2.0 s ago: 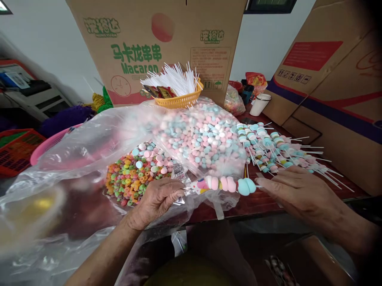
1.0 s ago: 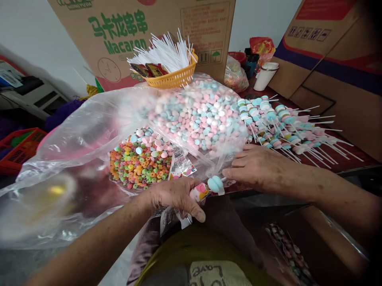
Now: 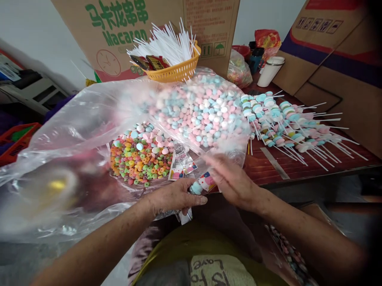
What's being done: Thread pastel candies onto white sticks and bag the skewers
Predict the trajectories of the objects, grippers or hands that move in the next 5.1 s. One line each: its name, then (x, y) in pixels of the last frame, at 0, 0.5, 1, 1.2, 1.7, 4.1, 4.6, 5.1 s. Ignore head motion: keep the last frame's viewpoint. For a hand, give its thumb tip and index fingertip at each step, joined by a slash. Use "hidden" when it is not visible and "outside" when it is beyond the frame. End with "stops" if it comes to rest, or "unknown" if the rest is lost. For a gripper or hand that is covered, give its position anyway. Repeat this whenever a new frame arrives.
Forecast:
pastel candy skewer: (195, 188) (198, 194) (201, 205) (202, 200) (205, 191) (190, 208) (191, 213) (197, 166)
clear printed candy sleeve: (198, 187) (199, 194) (201, 205) (202, 200) (205, 191) (189, 210) (190, 216) (196, 166)
left hand: (210, 202)/(206, 196) (212, 199)/(205, 205) (204, 213)/(201, 214) (207, 199)/(215, 196) (211, 180)/(206, 183) unknown
right hand: (218, 172)/(206, 158) (220, 172)/(219, 182) (211, 214)/(214, 221) (224, 191)/(226, 202) (252, 151)/(251, 152) (197, 187)/(195, 178) (191, 189)/(199, 197) (197, 179)/(195, 185)

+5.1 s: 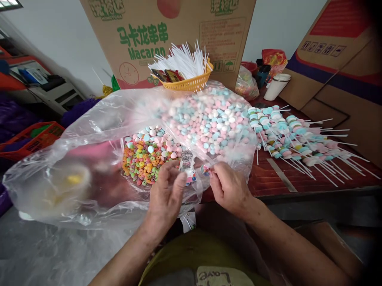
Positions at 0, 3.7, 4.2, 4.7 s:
plastic tub of gold twist ties: (67, 186) hidden (211, 160) (214, 161)
large clear plastic bag: (107, 135) (122, 135) (123, 139) (123, 139)
right hand: (206, 182)/(204, 188) (212, 153)/(207, 145) (236, 157)/(231, 147) (232, 148)/(233, 151)

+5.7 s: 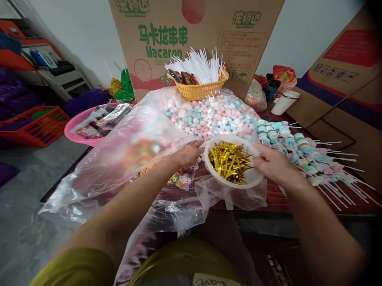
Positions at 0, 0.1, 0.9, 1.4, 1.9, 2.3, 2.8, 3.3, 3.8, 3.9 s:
pastel candy skewer: hidden hidden hidden hidden hidden hidden hidden (278, 111) (247, 175) hidden
clear printed candy sleeve: hidden hidden hidden hidden (187, 183) (212, 184) (225, 169) (203, 161) (209, 173) (212, 184)

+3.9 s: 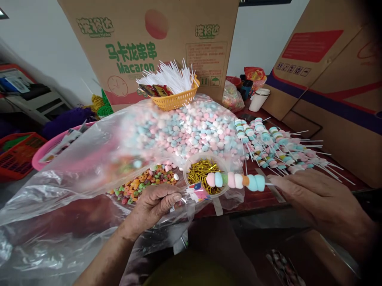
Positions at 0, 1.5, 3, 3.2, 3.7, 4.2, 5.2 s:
pastel candy skewer: hidden (230, 192) (234, 201) (231, 209) (224, 212) (216, 214) (192, 223)
clear printed candy sleeve: (190, 195) (189, 196) (191, 202) (196, 214) (207, 219) (197, 216) (190, 226)
left hand: (178, 198)/(184, 199) (176, 204)/(185, 199) (176, 205)/(183, 201) (183, 212)/(189, 205) (199, 228)/(201, 197) (207, 245)/(205, 232) (198, 248)/(190, 238)

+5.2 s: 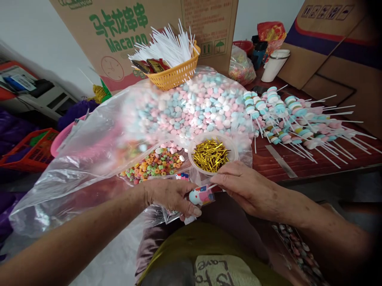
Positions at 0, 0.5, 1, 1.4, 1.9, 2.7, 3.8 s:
pastel candy skewer: (196, 196) (192, 194) (177, 233) (207, 212) (178, 189) (183, 185) (180, 186)
clear printed candy sleeve: (194, 199) (192, 194) (169, 237) (209, 216) (177, 191) (182, 188) (180, 189)
gold twist tie: hidden hidden hidden hidden hidden (191, 164) (176, 170)
left hand: (202, 216)/(195, 209) (206, 199)/(201, 199) (201, 226)/(192, 231) (196, 209)/(203, 204) (188, 177)/(188, 181) (184, 169)/(189, 168) (183, 171)/(188, 180)
right hand: (225, 185)/(210, 184) (205, 192)/(204, 186) (198, 216)/(186, 209) (207, 211)/(214, 227) (209, 151)/(212, 158) (194, 163)/(192, 147) (188, 171)/(192, 176)

